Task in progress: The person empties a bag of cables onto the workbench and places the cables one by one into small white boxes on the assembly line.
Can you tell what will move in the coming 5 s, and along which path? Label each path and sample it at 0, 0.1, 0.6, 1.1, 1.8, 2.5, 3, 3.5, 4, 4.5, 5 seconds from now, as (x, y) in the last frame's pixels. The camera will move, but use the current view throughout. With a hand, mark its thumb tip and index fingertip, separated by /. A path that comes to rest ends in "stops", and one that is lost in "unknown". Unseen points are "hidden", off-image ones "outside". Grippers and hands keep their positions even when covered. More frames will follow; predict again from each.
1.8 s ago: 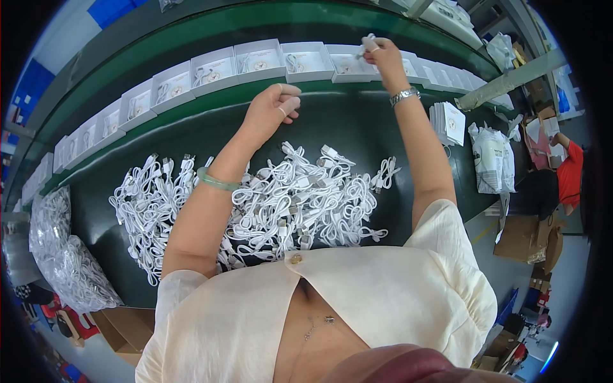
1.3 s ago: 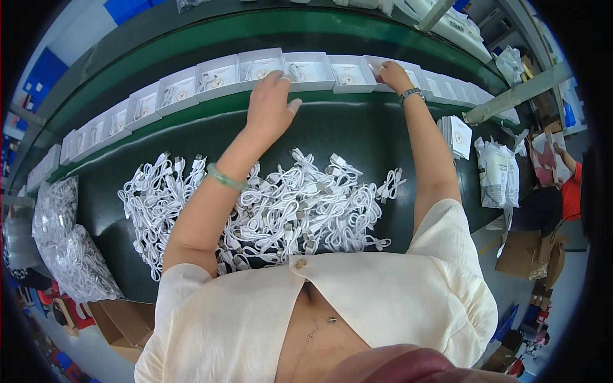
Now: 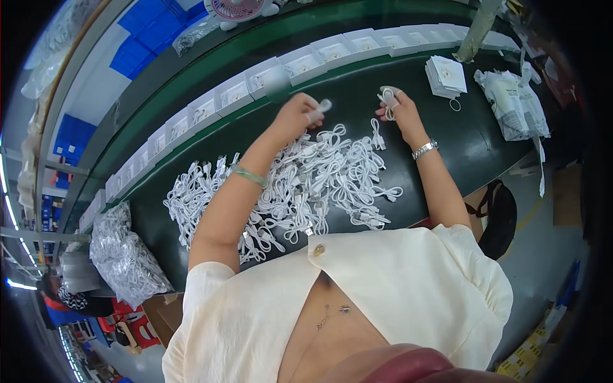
coiled white USB cable: (388, 101) (393, 100) (387, 104) (350, 42) (307, 46) (273, 53) stops
coiled white USB cable: (321, 108) (311, 102) (326, 87) (305, 76) (272, 71) (335, 42) (294, 48) stops
coiled white USB cable: (377, 135) (377, 135) (377, 135) (377, 135) (377, 135) (377, 135) (377, 135) (360, 113) (357, 31) (303, 42) (303, 42)
coiled white USB cable: hidden hidden hidden hidden hidden hidden hidden (330, 113) (305, 98) (301, 84) (369, 25)
left hand: (318, 114)/(319, 109) (308, 106)/(314, 100) (319, 88)/(327, 91) (317, 72)/(326, 75) (305, 77)/(309, 76) (318, 81)/(319, 76) (337, 138)/(327, 128) (328, 95)/(331, 93) (306, 77)/(305, 75) (285, 69)/(299, 68) (343, 103)/(332, 90)
right hand: (387, 97)/(380, 90) (391, 95)/(384, 88) (375, 105)/(379, 97) (352, 45)/(354, 42) (322, 46)/(327, 47) (347, 39)/(347, 34) (368, 119)/(382, 111) (366, 119)/(364, 105) (357, 28)/(357, 21) (305, 86)/(303, 71) (366, 27)/(366, 21)

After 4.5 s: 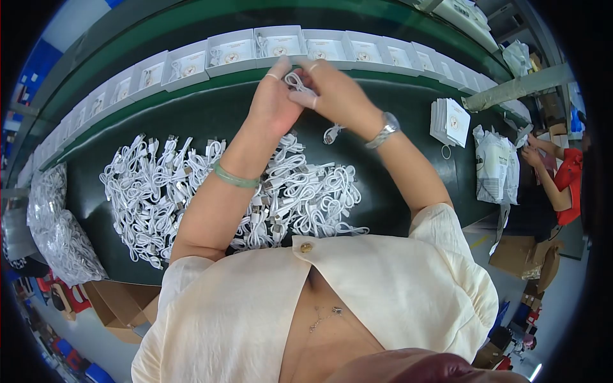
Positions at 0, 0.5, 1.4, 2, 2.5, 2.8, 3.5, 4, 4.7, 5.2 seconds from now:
coiled white USB cable: (296, 82) (393, 40) hidden hidden hidden hidden hidden hidden hidden hidden
coiled white USB cable: (332, 133) (336, 128) (377, 60) (394, 50) hidden hidden hidden hidden hidden hidden
coiled white USB cable: hidden hidden hidden hidden hidden hidden (307, 115) (315, 121) (382, 36) (342, 50)
coiled white USB cable: hidden hidden hidden hidden hidden hidden (295, 147) (312, 75) (325, 64) (328, 67)
coiled white USB cable: hidden hidden hidden hidden hidden hidden hidden (296, 87) (315, 85) (307, 56)
coiled white USB cable: hidden hidden hidden hidden hidden hidden (349, 139) (354, 145) (360, 154) (360, 154)
coiled white USB cable: hidden hidden hidden hidden hidden hidden (325, 129) (332, 137) (340, 147) (340, 147)
left hand: (284, 58)/(300, 61) (335, 121)/(327, 100) (332, 96)/(332, 83) (328, 94)/(330, 89) (233, 51)/(211, 52) (221, 58)/(199, 64) (270, 135)/(282, 120) (299, 71)/(306, 72) (318, 75)/(324, 74) (313, 64)/(318, 60)
right hand: (301, 87)/(303, 67) (390, 40)/(392, 34) (374, 52)/(369, 53) (388, 48)/(393, 47) (319, 179)/(305, 147) (311, 175)/(300, 151) (348, 115)/(345, 107) (323, 119)/(321, 108) (385, 31)/(379, 36) (348, 51)/(345, 51)

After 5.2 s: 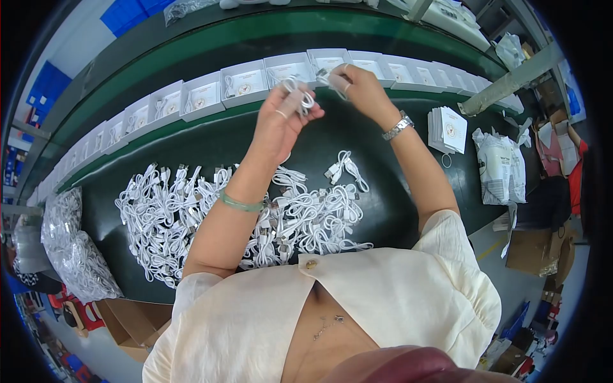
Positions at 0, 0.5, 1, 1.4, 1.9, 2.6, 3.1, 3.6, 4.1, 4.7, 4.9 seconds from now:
coiled white USB cable: (328, 78) (350, 63) (336, 65) (318, 68) stops
coiled white USB cable: (306, 100) (308, 103) (310, 108) (325, 83) (363, 68) (338, 71) stops
coiled white USB cable: (291, 89) (297, 97) (294, 103) (297, 108) (302, 113) (390, 70) (357, 71) stops
coiled white USB cable: (356, 173) (356, 173) (356, 173) (356, 173) (356, 173) (356, 173) (358, 176) (404, 84) (390, 62) (374, 66) (374, 66)
coiled white USB cable: (336, 169) (336, 169) (336, 169) (336, 169) (336, 169) (336, 169) (341, 163) (335, 121) (331, 115) (402, 54) (416, 59)
left hand: (301, 94)/(306, 89) (305, 99)/(309, 93) (307, 102)/(315, 100) (301, 98)/(313, 95) (296, 91)/(309, 97) (319, 102)/(329, 106) (337, 170)/(332, 156) (336, 134)/(331, 128) (327, 117)/(329, 124) (325, 109)/(333, 113) (328, 113)/(335, 115)
right hand: (336, 77)/(333, 76) (353, 59)/(354, 59) (337, 63)/(334, 54) (332, 81)/(329, 72) (358, 66)/(363, 65) (389, 64)/(392, 63) (357, 162)/(364, 153) (396, 78)/(400, 75) (384, 59)/(385, 57) (400, 51)/(403, 50) (413, 55)/(416, 57)

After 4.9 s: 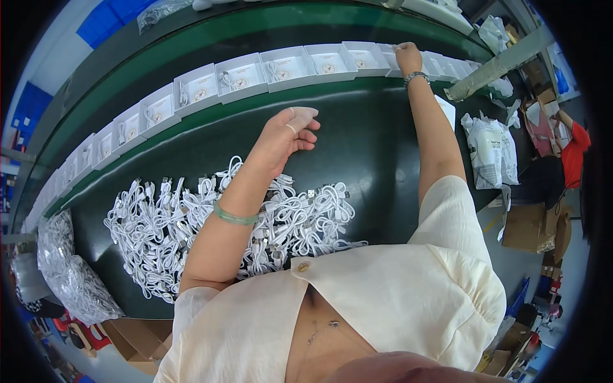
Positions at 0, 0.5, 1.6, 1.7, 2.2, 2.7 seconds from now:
left hand: (309, 113)/(316, 114) (278, 89)/(283, 75) unknown
right hand: (394, 44)/(397, 47) (423, 26)/(407, 17) unknown

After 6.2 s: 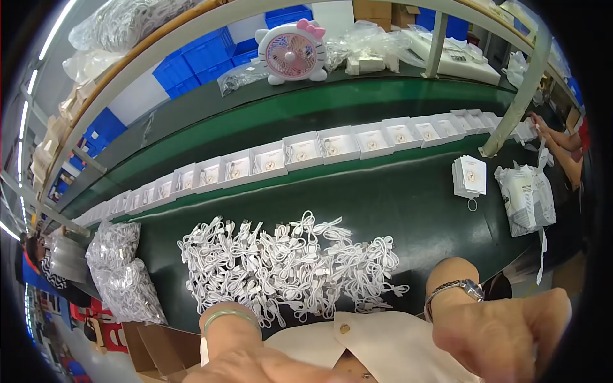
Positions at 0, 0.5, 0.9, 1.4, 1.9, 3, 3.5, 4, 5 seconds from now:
coiled white USB cable: hidden hidden (307, 221) (317, 158) (332, 143) (314, 154) hidden hidden hidden
coiled white USB cable: (335, 233) (335, 233) (330, 226) (356, 192) (367, 188) (377, 129) stops
coiled white USB cable: hidden hidden hidden (365, 219) (365, 219) (365, 219) (365, 219) (365, 212) (382, 147)
coiled white USB cable: hidden hidden hidden (334, 218) (334, 218) (334, 218) (334, 218) (334, 218) (372, 188)

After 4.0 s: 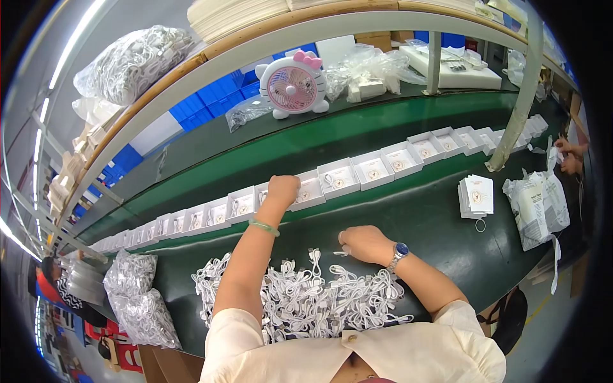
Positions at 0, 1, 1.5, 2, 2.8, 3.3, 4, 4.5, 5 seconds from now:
coiled white USB cable: (342, 253) (363, 183) (349, 179) (341, 179) (341, 179) hidden hidden hidden hidden
coiled white USB cable: (315, 260) (335, 235) (337, 218) (376, 153) (351, 174) (351, 174) (351, 174) (351, 174) hidden
coiled white USB cable: hidden (355, 265) (355, 265) (355, 265) (370, 257) (403, 190) (364, 167) stops
coiled white USB cable: hidden hidden hidden hidden hidden (352, 258) (349, 207) (393, 147) (394, 158)
left hand: (293, 191)/(295, 190) (337, 230)/(332, 229) (334, 214)/(333, 208) (334, 209)/(340, 209) (332, 264)/(318, 257) (348, 240)/(347, 231) (349, 207)/(350, 209) (360, 211)/(364, 208) (362, 214)/(365, 213)
right hand: (345, 252)/(347, 244) (359, 182)/(361, 177) (343, 182)/(346, 177) (377, 160)/(377, 154) (365, 254)/(369, 245) (386, 190)/(391, 189) (371, 166)/(370, 165) (394, 147)/(394, 142) (395, 156)/(396, 155)

